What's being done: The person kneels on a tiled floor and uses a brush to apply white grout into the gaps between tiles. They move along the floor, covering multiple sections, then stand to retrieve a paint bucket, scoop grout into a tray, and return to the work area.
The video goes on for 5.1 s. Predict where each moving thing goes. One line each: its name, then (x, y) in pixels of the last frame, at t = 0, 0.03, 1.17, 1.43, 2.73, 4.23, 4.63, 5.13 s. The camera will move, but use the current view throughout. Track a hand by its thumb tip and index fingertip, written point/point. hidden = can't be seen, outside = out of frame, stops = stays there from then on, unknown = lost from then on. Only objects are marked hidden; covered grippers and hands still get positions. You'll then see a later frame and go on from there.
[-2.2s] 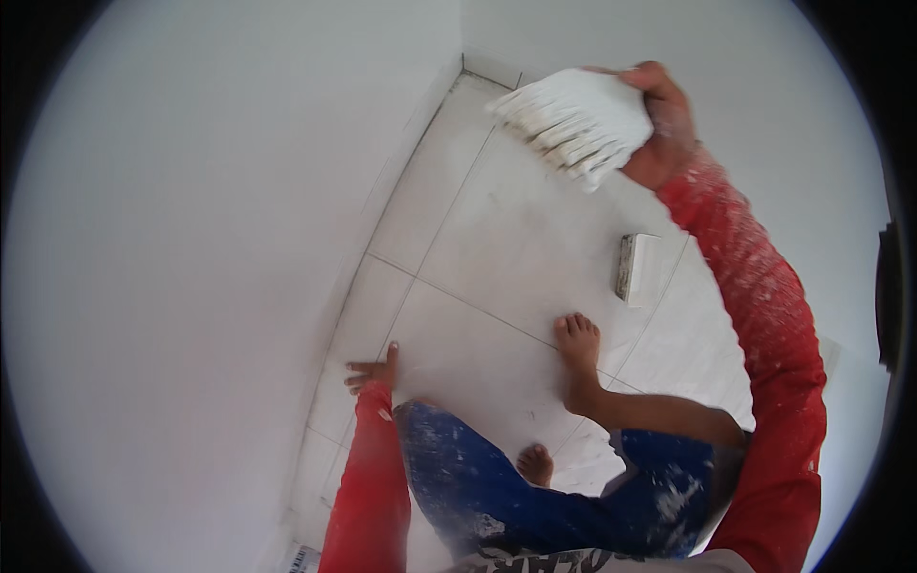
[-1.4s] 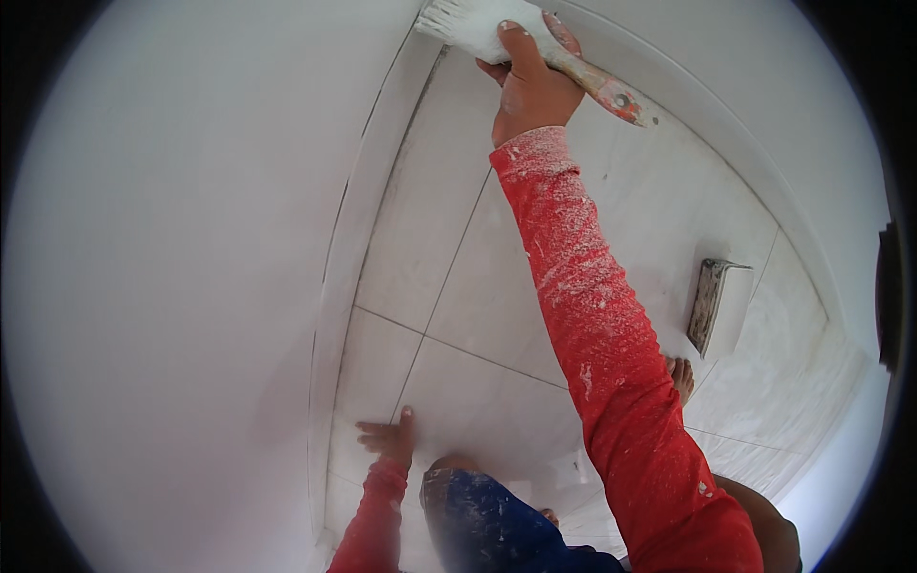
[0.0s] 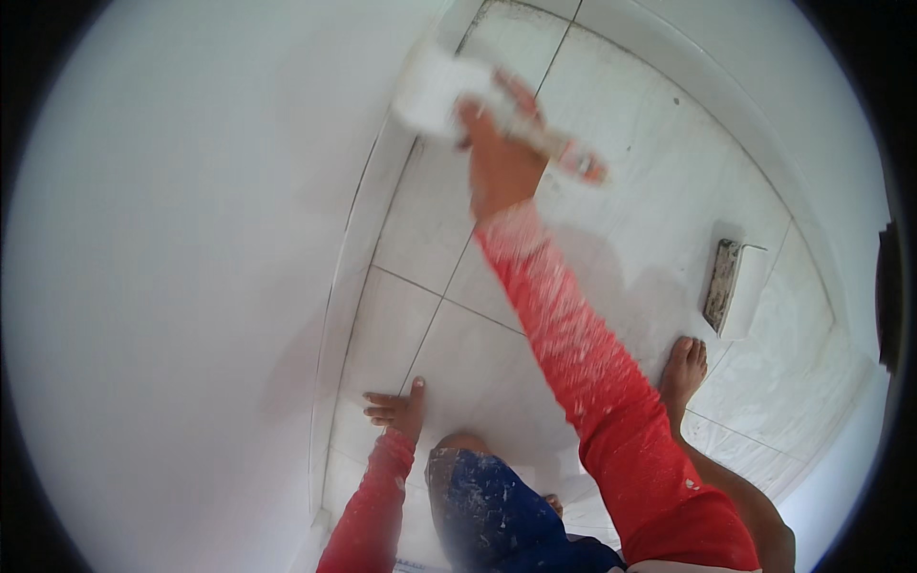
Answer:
wide paintbrush with wooden handle: (484, 112) (472, 141) (536, 59) (464, 198) (458, 156) (509, 158) (405, 331) (564, 13)
left hand: (420, 377)/(365, 398) (419, 376)/(364, 398) (437, 355)/(372, 379) (434, 354)/(370, 377) (436, 347)/(372, 371) (453, 332)/(379, 356) unknown
right hand: (469, 91)/(496, 67) (452, 125)/(478, 96) (525, 48)/(529, 39) (467, 172)/(472, 144) (445, 157)/(445, 99) (497, 174)/(508, 140) (397, 335)/(399, 294) (544, 15)/outside

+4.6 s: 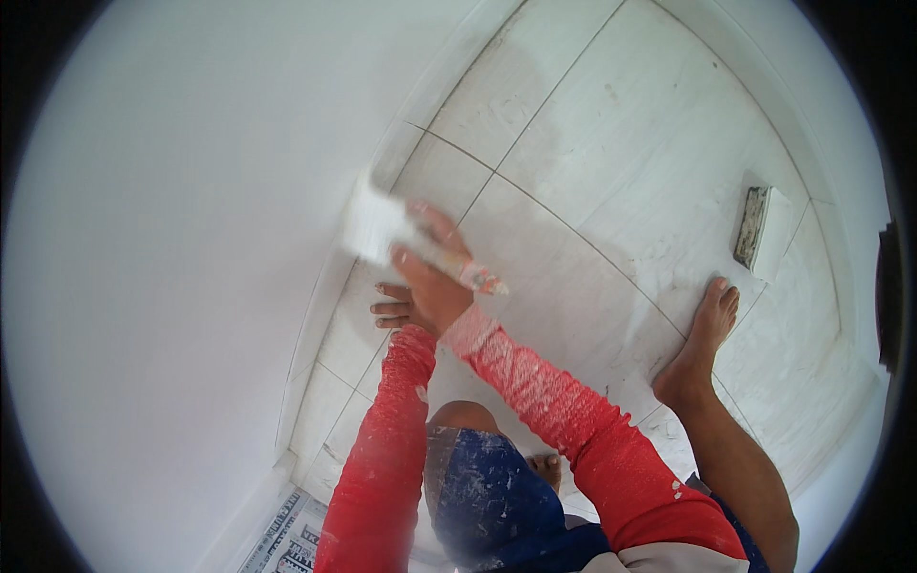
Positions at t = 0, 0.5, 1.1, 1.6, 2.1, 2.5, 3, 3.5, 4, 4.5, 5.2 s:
wide paintbrush with wooden handle: (411, 241) outside (483, 127) outside (454, 238) (819, 236) (776, 207) (775, 226) (790, 242) (700, 290) (481, 273)
small rectangular tray of white paint: (762, 231) (762, 231) (762, 231) (762, 231) (762, 231) (762, 231) (762, 231) (762, 231) (751, 201) (594, 315) (594, 315)
right hand: (402, 242)/(413, 202) outside (483, 129)/(485, 94) outside (448, 239)/(451, 208) (808, 239)/(810, 205) (768, 211)/(776, 191) (765, 223)/(770, 201) (805, 246)/(793, 240) (727, 253)/(693, 260) (454, 284)/(449, 249)

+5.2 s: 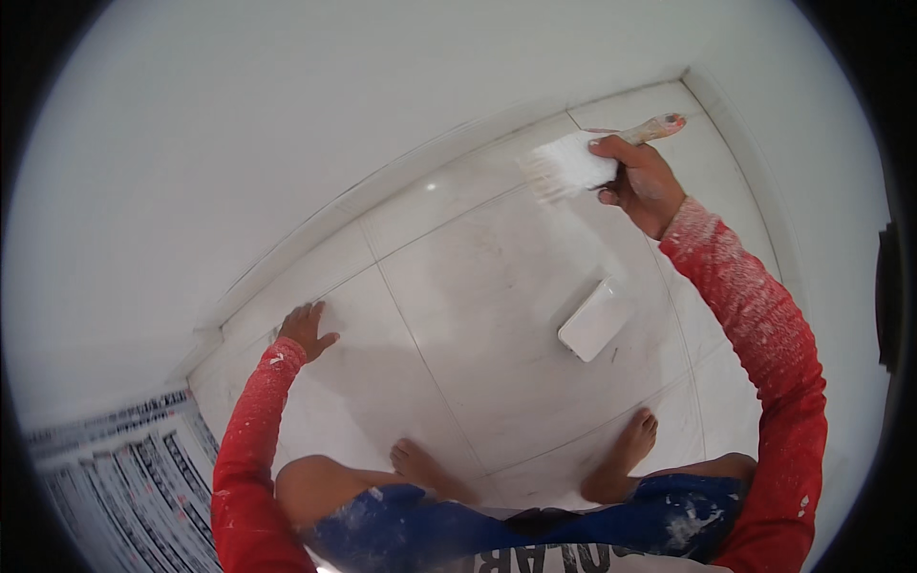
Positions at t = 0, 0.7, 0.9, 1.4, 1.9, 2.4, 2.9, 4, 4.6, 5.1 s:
wide paintbrush with wooden handle: (602, 153) (625, 127) (611, 130) (651, 118) (492, 180) (646, 118) (484, 181) (491, 200) (322, 270) (566, 153)
left hand: (337, 337)/(319, 303) (352, 336)/(317, 296) (350, 337)/(316, 295) (348, 341)/(314, 298) (349, 339)/(316, 297) (351, 339)/(317, 296) (354, 339)/(319, 298) (278, 393)/(264, 392) (275, 414)/(261, 420) (276, 414)/(262, 419)
right hand: (596, 140)/(584, 141) (620, 113)/(636, 117) (600, 117)/(616, 118) (640, 104)/(653, 108) (480, 178)/(506, 168) (636, 105)/(650, 108) (471, 185)/(486, 170) (478, 213)/(512, 190) (325, 283)/(333, 279) (564, 153)/(559, 154)

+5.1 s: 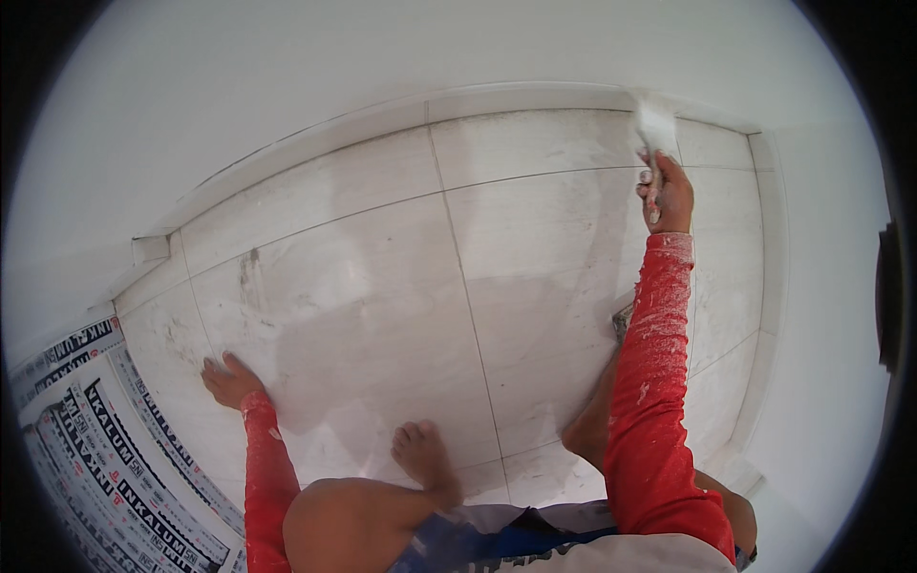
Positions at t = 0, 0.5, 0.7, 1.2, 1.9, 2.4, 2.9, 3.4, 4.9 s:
wide paintbrush with wooden handle: (655, 150) (372, 173) (502, 145) (355, 168) (519, 144) (195, 250) (372, 177) (266, 265) (671, 332)
right hand: (657, 151)/(646, 146) (382, 189)/(383, 184) (510, 156)/(505, 154) (345, 181)/(351, 180) (515, 149)/(507, 147) (194, 259)/(202, 255) (369, 188)/(370, 187) (290, 287)/(304, 276) (690, 345)/(673, 350)

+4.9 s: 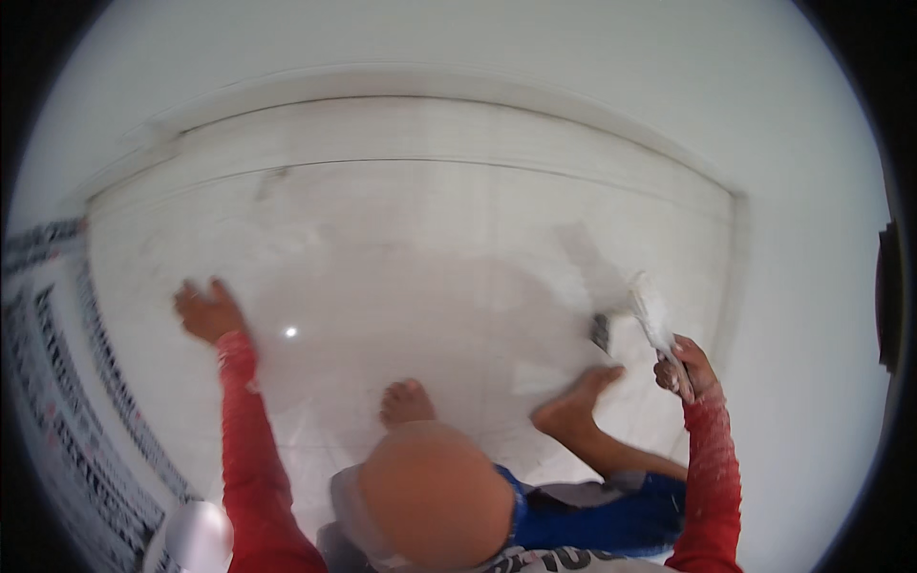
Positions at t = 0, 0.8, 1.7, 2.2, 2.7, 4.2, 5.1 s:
wide paintbrush with wooden handle: (659, 332) (303, 129) (423, 132) (273, 129) (199, 149) (233, 141) (611, 168)
left hand: (212, 278)/(185, 281) (171, 328)/(155, 339) stops
right hand: (674, 344)/(658, 348) (279, 140)/(293, 132) (422, 142)/(420, 145) (262, 138)/(272, 138) (208, 180)/(222, 171) (221, 175)/(240, 146) (593, 172)/(608, 167)

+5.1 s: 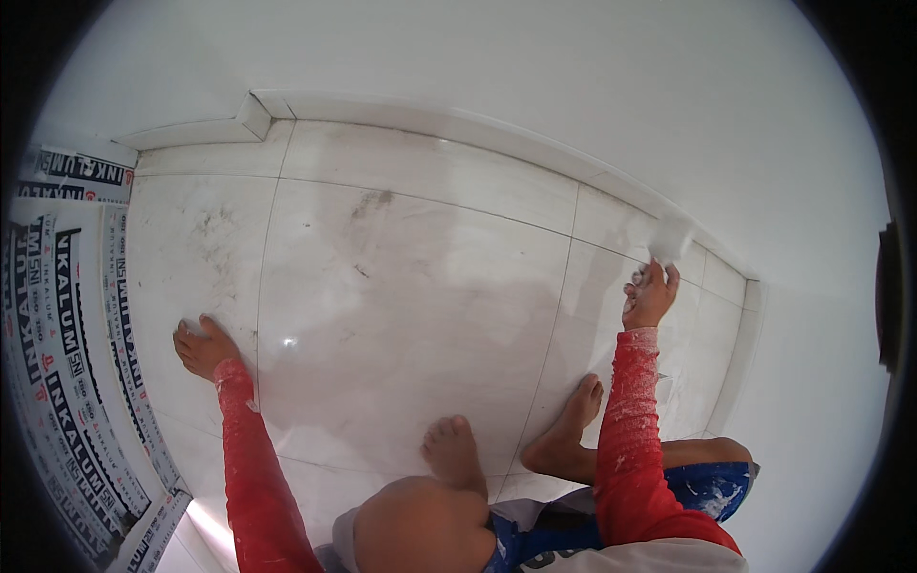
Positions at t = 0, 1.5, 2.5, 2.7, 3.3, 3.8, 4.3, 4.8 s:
wide paintbrush with wooden handle: (661, 254) (279, 114) (712, 385) (681, 417) (697, 409) (464, 185) (279, 115) (296, 121)
right hand: (647, 256)/(658, 251) (288, 151)/(299, 121) (715, 387)/(712, 397) (690, 416)/(685, 426) (707, 419)/(700, 423) (480, 221)/(485, 199) (292, 143)/(301, 120) (306, 155)/(313, 130)

